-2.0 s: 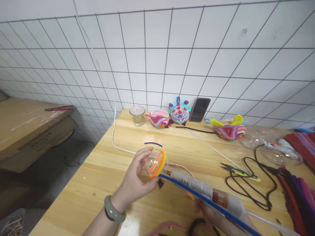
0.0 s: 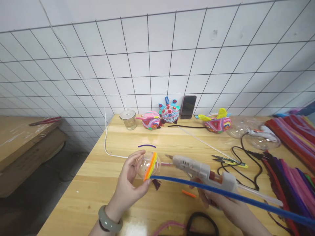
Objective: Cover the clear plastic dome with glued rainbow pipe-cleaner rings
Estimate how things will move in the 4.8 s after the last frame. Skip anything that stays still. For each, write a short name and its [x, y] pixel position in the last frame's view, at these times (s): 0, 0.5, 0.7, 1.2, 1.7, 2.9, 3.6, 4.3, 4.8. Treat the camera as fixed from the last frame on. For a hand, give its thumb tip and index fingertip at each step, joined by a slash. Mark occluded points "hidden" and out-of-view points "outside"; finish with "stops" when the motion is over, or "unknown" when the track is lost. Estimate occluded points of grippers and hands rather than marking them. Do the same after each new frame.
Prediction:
clear plastic ball with orange and yellow rings: [148, 166] [155, 171] [157, 173] [164, 181] [167, 185] [169, 186] [169, 186] [172, 188] [176, 192]
long blue pipe cleaner: [226, 193] [230, 199] [230, 196] [233, 205] [235, 182] [217, 172] [200, 168] [189, 173] [188, 176]
white hot glue gun: [203, 172] [197, 155] [196, 154] [197, 157] stops
left hand: [149, 176]/[141, 156] [156, 182]/[149, 159] [157, 186]/[152, 160] [163, 196]/[164, 168] [170, 203]/[167, 171] [170, 200]/[165, 171] [170, 201]/[166, 171] [171, 204]/[165, 165] [159, 185]/[164, 163]
right hand: [199, 184]/[191, 186] [198, 164]/[199, 155] [196, 165]/[198, 157] [183, 192]/[179, 194] [181, 185]/[181, 188] [180, 184]/[180, 186] [180, 184]/[179, 179] [179, 182]/[177, 173] [184, 175]/[175, 172]

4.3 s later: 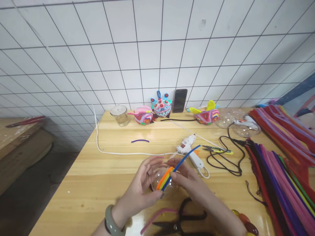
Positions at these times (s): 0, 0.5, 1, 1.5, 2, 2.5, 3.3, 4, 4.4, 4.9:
clear plastic ball with orange and yellow rings: [164, 178] [167, 182] [166, 179] [167, 177] [163, 179] [162, 178] [157, 174] [155, 171] [154, 170] [148, 164]
long blue pipe cleaner: [180, 163] [179, 166] [179, 168] [197, 166] [198, 168] [197, 166] [163, 147] [215, 195] [166, 160] [142, 139]
left hand: [162, 194]/[157, 158] [151, 177]/[157, 156] [165, 193]/[161, 159] [159, 197]/[158, 156] [165, 190]/[164, 164] [164, 187]/[163, 164] [152, 172]/[155, 160] [160, 181]/[155, 160] [152, 173]/[150, 156] [139, 160]/[146, 150]
right hand: [171, 172]/[169, 165] [175, 166]/[167, 164] [173, 165]/[166, 164] [172, 175]/[171, 163] [166, 183]/[165, 167] [167, 183]/[164, 166] [176, 173]/[171, 161] [178, 182]/[175, 184] [178, 176]/[175, 164] [192, 160]/[191, 151]

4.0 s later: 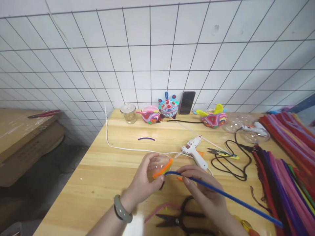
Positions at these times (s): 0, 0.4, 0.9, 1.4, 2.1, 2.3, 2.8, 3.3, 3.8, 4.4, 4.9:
clear plastic ball with orange and yellow rings: [161, 167] [161, 165] [155, 160] [155, 160] [163, 167] [161, 165] [158, 161] [157, 160] [146, 151] stops
long blue pipe cleaner: [219, 191] [172, 157] [150, 137] [151, 138] [169, 185] [167, 182] [175, 195] [176, 194] [177, 186] [167, 187] [167, 188]
white hot glue gun: [193, 149] [193, 149] [192, 147] [192, 147] [194, 149] [194, 149] [193, 148] [204, 145] [188, 167] [183, 170] [183, 170]
left hand: [165, 175]/[162, 156] [159, 168]/[157, 152] [147, 155]/[154, 146] [146, 156]/[153, 150] [164, 175]/[165, 157] [162, 173]/[161, 154] [157, 169]/[156, 151] [157, 167]/[154, 150] [146, 158]/[143, 143] stops
right hand: [183, 178]/[180, 179] [183, 172]/[181, 161] [196, 160]/[196, 152] [200, 158]/[195, 150] [177, 204]/[167, 195] [175, 208]/[164, 198] [198, 157]/[197, 150] [203, 153]/[201, 146] [185, 179]/[180, 172] [181, 185]/[177, 172] [182, 186]/[178, 174]

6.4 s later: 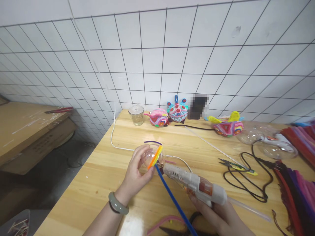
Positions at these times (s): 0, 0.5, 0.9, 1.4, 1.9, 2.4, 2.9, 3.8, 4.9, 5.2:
clear plastic ball with orange and yellow rings: [154, 157] [154, 157] [155, 158] [154, 158] [155, 158] hidden hidden [161, 162] [171, 178] [173, 181]
long blue pipe cleaner: [175, 201] [175, 201] [174, 201] [172, 202] [168, 201] hidden hidden [170, 200] [216, 211] [241, 214]
white hot glue gun: [194, 182] [196, 182] [196, 181] [196, 180] [195, 179] [194, 178] [194, 178] [202, 157] [204, 158] [204, 158]
right hand: [193, 198]/[186, 185] [193, 196]/[188, 186] [193, 196]/[187, 184] [193, 196]/[187, 185] [194, 193]/[188, 187] [194, 192]/[186, 185] [195, 192]/[188, 186] [203, 166]/[204, 155] [188, 187]/[185, 187] [187, 184]/[186, 186]

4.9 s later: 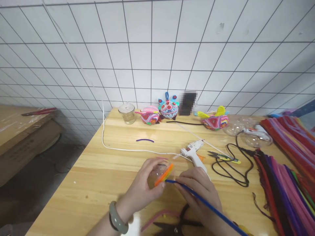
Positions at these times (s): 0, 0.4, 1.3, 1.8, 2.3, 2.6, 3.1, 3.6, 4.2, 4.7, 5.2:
clear plastic ball with orange and yellow rings: [163, 174] [165, 177] [166, 177] [166, 177] [166, 177] [166, 176] [169, 176] [171, 180] [170, 176] [169, 177] [164, 178]
long blue pipe cleaner: [204, 202] [227, 202] [213, 178] [209, 175] [207, 172] [203, 169] [194, 166] [185, 167] [188, 166] [199, 169] [197, 173]
left hand: [164, 183]/[167, 162] [166, 187]/[169, 165] [167, 188]/[168, 166] [167, 189]/[168, 166] [167, 187]/[168, 166] [168, 186]/[168, 165] [167, 185]/[168, 164] [161, 176]/[168, 159] [167, 187]/[166, 160] [168, 187]/[167, 163] [168, 185]/[165, 165]
right hand: [178, 182]/[175, 182] [178, 179]/[177, 181] [179, 175]/[179, 178] [179, 175]/[178, 177] [178, 174]/[177, 177] [177, 173]/[177, 174] [178, 172]/[174, 168] [179, 167]/[176, 170] [179, 166]/[176, 169] [174, 178]/[173, 174] [172, 182]/[168, 177]

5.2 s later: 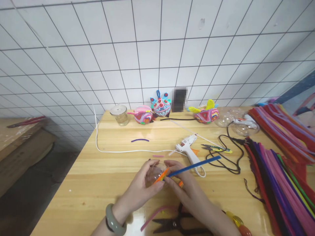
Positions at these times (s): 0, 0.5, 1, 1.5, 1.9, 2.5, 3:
clear plastic ball with orange and yellow rings: [159, 175] [158, 174] [155, 171] [148, 165] [150, 165] [150, 167] [154, 171]
long blue pipe cleaner: [190, 167] [189, 170] [153, 154] [139, 151] [141, 151] [143, 152] [147, 154]
left hand: [164, 181]/[160, 163] [163, 180]/[160, 163] [149, 167]/[153, 157] [138, 158]/[149, 154] [140, 159]/[151, 155] [142, 160]/[153, 157] [146, 164]/[156, 161]
right hand: [167, 178]/[163, 174] [168, 180]/[161, 173] [176, 171]/[170, 164] [171, 176]/[165, 166] [169, 180]/[160, 164] [168, 178]/[159, 164] [176, 164]/[171, 158]

